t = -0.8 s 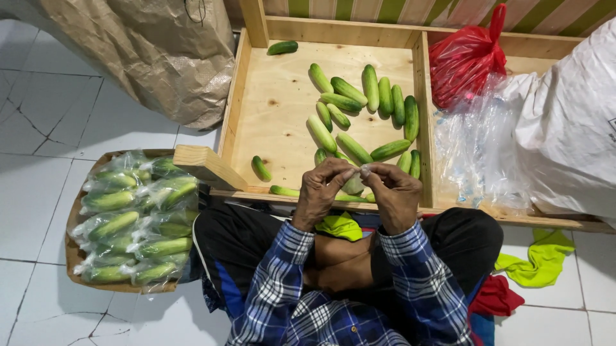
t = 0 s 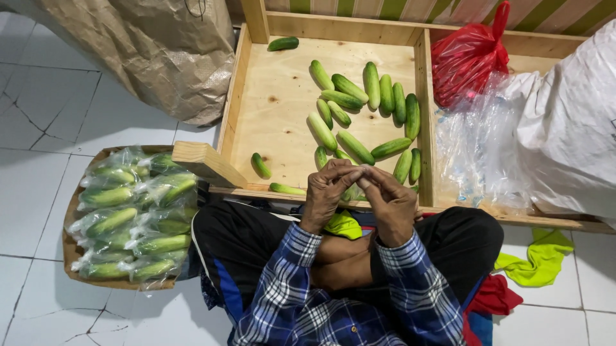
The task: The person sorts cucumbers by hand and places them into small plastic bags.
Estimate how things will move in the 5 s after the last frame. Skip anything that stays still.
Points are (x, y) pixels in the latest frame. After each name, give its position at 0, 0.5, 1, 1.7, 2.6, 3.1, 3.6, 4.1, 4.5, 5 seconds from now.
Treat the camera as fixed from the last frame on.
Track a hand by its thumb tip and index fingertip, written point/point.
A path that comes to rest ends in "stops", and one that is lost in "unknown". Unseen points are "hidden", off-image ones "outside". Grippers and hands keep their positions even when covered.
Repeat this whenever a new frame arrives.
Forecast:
cucumber in small clear plastic bag: (352, 192) (348, 191) (340, 202) (334, 221) (345, 225) (346, 185) (326, 196) (326, 195) (328, 196) (321, 197)
left hand: (359, 172)/(362, 166) (356, 178)/(356, 167) (362, 178)/(365, 176) (353, 189)/(360, 179) (358, 189)/(358, 192) (348, 171)/(354, 163) (324, 196)/(335, 203) (327, 205)/(332, 207) (328, 211)/(334, 210) (327, 209)/(327, 207)
right hand: (360, 180)/(366, 166) (356, 180)/(362, 171) (353, 184)/(353, 168) (369, 184)/(364, 176) (363, 192)/(360, 178) (345, 174)/(348, 164) (337, 211)/(330, 207) (340, 229)/(340, 224) (338, 234)/(340, 230) (333, 232)/(335, 226)

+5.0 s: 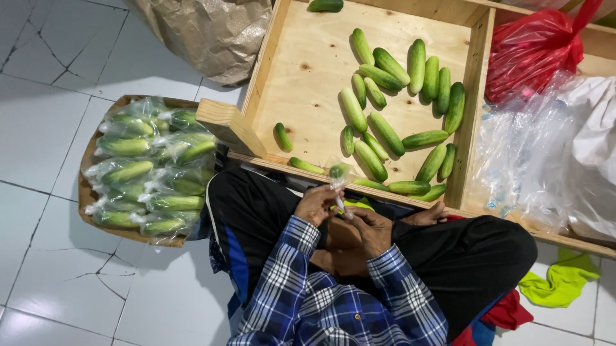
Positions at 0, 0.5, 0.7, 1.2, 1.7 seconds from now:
cucumber in small clear plastic bag: (337, 177) (352, 175) (342, 177) (333, 182) (332, 189)
left hand: (341, 190)/(341, 188) (343, 180)/(347, 176) (331, 169)/(335, 166) (322, 171)/(321, 171) (320, 173)/(320, 174)
right hand: (344, 215)/(347, 209) (355, 178)/(352, 178) (340, 166)/(340, 163) (326, 164)/(332, 161) (328, 170)/(327, 162)

